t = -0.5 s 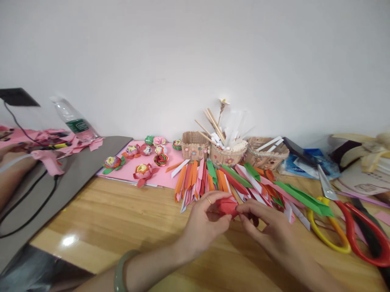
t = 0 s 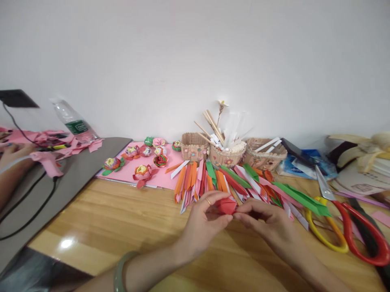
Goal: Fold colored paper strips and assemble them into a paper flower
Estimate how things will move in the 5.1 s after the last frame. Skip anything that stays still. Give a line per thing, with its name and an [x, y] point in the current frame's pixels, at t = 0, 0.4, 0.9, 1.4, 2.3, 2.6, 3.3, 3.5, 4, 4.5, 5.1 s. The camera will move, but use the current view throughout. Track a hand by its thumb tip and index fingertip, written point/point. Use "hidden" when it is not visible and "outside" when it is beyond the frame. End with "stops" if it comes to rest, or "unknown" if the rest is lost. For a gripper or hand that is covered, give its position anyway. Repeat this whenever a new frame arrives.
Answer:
red and pink paper lotus flower: [227, 206] [226, 207] [228, 209] [230, 211] [230, 210] [227, 206] [223, 204] [224, 205] [234, 207] [236, 206] [233, 207]
left hand: [233, 218]/[232, 197] [233, 217]/[231, 196] [238, 222]/[233, 199] [242, 224]/[236, 202] [242, 225]/[234, 201] [242, 222]/[229, 197] [238, 218]/[222, 196] [238, 220]/[222, 196] [228, 210]/[228, 191] [229, 207]/[230, 191] [238, 218]/[235, 197]
right hand: [233, 211]/[234, 220] [235, 208]/[234, 218] [236, 211]/[236, 221] [234, 216]/[240, 225] [234, 214]/[241, 222] [239, 208]/[234, 212] [245, 220]/[232, 208] [249, 221]/[236, 208] [263, 204]/[254, 194] [249, 211]/[243, 221] [238, 211]/[238, 219]

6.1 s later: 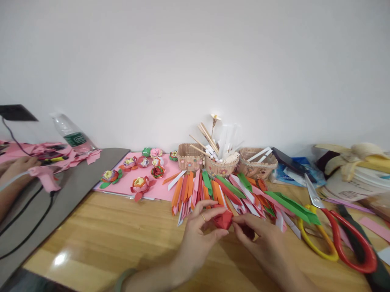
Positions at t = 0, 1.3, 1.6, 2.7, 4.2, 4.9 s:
left hand: [229, 230]/[227, 210] [231, 234]/[228, 212] [233, 238]/[231, 215] [234, 239]/[232, 216] [228, 228]/[217, 202] [222, 224]/[216, 200]
right hand: [234, 223]/[228, 226] [228, 230]/[234, 235] [226, 232]/[238, 237] [226, 230]/[238, 236] [248, 245]/[231, 231] [238, 244]/[224, 231]

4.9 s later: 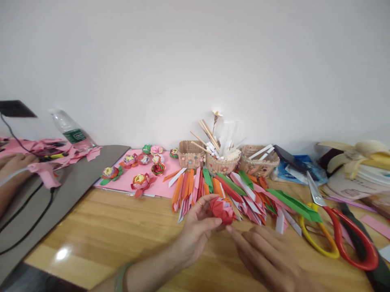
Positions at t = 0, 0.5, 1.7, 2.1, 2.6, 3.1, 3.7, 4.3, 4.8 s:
red and pink paper lotus flower: [222, 211] [225, 213] [225, 217] stops
left hand: [224, 221]/[218, 197] [223, 219]/[221, 193] [231, 229]/[230, 206] [231, 227]/[229, 208] stops
right hand: [240, 241]/[226, 228] [251, 222]/[241, 214] [233, 220]/[231, 228] [239, 221]/[230, 222] [237, 223]/[231, 223] [233, 218]/[231, 227] [234, 221]/[234, 234] [233, 220]/[231, 230] [234, 221]/[231, 229]

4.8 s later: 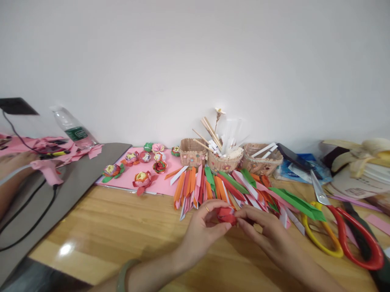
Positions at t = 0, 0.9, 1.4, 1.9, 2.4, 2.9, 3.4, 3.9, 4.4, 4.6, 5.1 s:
red and pink paper lotus flower: [227, 216] [227, 216] [227, 217] [228, 219] [229, 221] [228, 220] [226, 216] [222, 208] [224, 213] [226, 215] [227, 214]
left hand: [232, 226]/[230, 208] [232, 226]/[230, 208] [233, 227]/[232, 210] [235, 229]/[233, 211] [239, 235]/[235, 214] [237, 230]/[233, 212] [232, 219]/[227, 207] [224, 211]/[219, 199] [226, 215]/[222, 203] [231, 225]/[224, 209] [233, 228]/[224, 206]
right hand: [237, 219]/[233, 227] [237, 218]/[230, 223] [234, 219]/[233, 228] [234, 223]/[236, 232] [231, 226]/[239, 235] [231, 226]/[238, 232] [235, 213]/[233, 219] [243, 229]/[234, 207] [242, 225]/[231, 209] [239, 221]/[236, 224] [243, 223]/[237, 223]

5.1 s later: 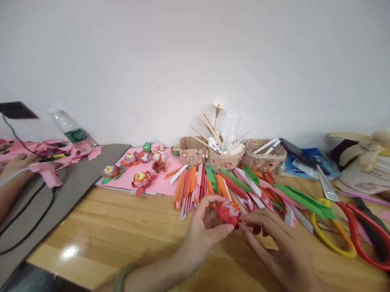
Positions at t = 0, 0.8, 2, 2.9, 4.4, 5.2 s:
left hand: [236, 227]/[225, 205] [237, 224]/[224, 205] [235, 225]/[234, 204] [237, 226]/[231, 203] [232, 221]/[229, 201] [236, 224]/[232, 205]
right hand: [246, 222]/[240, 223] [249, 235]/[237, 227] [236, 219]/[236, 228] [238, 219]/[232, 224] [233, 218]/[232, 223] [233, 218]/[236, 230]

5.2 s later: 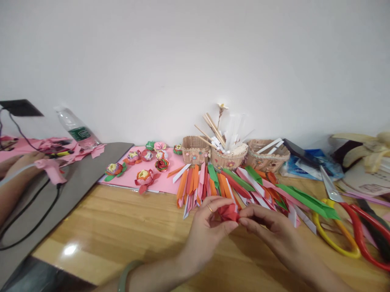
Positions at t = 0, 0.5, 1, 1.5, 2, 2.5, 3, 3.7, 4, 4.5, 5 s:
red and pink paper lotus flower: [229, 213] [230, 213] [232, 216] [230, 213] [231, 213] [231, 213] [231, 214] [231, 215] [235, 215] [240, 227] [239, 224]
left hand: [241, 223]/[236, 203] [241, 223]/[236, 203] [241, 225]/[239, 205] [239, 221]/[237, 203] [240, 221]/[236, 204] [238, 219]/[232, 203] [242, 223]/[234, 206] [242, 223]/[236, 207] [235, 214]/[232, 200] [227, 207]/[239, 216] [229, 206]/[239, 213]
right hand: [238, 216]/[240, 228] [237, 216]/[239, 227] [235, 220]/[244, 230] [238, 214]/[242, 226] [243, 216]/[240, 224] [254, 219]/[247, 220] [236, 216]/[241, 225] [239, 213]/[241, 224] [252, 208]/[244, 211] [249, 221]/[236, 213] [246, 219]/[235, 213]

